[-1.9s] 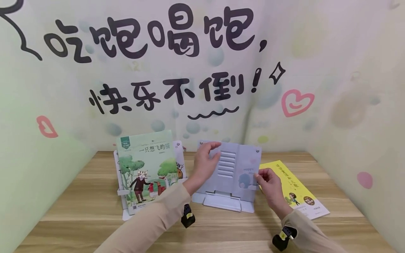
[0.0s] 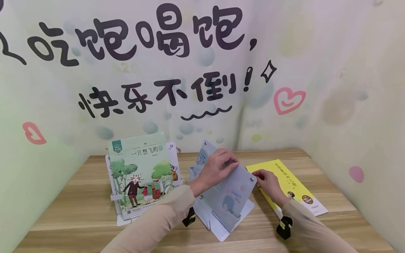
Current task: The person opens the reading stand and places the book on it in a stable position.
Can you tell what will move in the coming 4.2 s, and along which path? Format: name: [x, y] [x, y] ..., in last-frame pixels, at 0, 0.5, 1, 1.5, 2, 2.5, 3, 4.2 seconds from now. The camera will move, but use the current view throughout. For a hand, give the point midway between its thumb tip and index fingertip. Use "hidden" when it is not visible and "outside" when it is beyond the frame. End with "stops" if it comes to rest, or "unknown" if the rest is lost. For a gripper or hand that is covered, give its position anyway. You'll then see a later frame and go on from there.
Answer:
left hand: [237, 163] [234, 166] [234, 168] [231, 165] [223, 165] [223, 165] [228, 165] [236, 168]
right hand: [252, 176] [249, 176] [252, 177] [257, 173] [259, 175] [241, 197] [240, 201] [238, 204]

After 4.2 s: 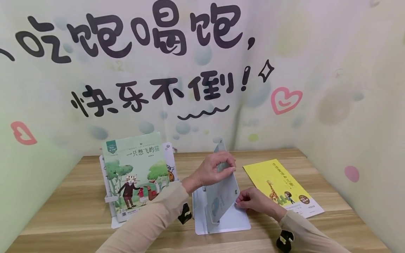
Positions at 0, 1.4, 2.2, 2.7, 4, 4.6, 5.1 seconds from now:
light blue reading stand: [221, 191] [222, 192] [221, 187] [220, 187] [220, 172] [218, 168] [217, 166]
left hand: [234, 169] [241, 172] [217, 150] [216, 155] [193, 160] [191, 165] [191, 166]
right hand: [236, 205] [233, 202] [233, 218] [227, 213] [250, 168] [244, 158] [242, 155]

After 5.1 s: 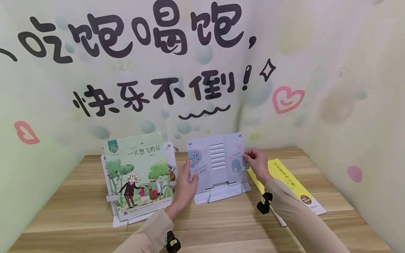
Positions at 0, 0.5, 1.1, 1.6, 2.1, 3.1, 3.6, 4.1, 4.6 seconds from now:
yellow book with giraffe cover: [288, 185] [288, 185] [288, 185] [288, 185] [281, 190] [284, 189] [284, 184] [257, 155] [224, 134]
left hand: [192, 165] [192, 166] [217, 175] [249, 199] [259, 199] [268, 195] [266, 194] [237, 169] [202, 146]
right hand: [243, 155] [242, 153] [281, 166] [298, 184] [301, 187] [300, 191] [298, 179] [278, 148] [246, 133]

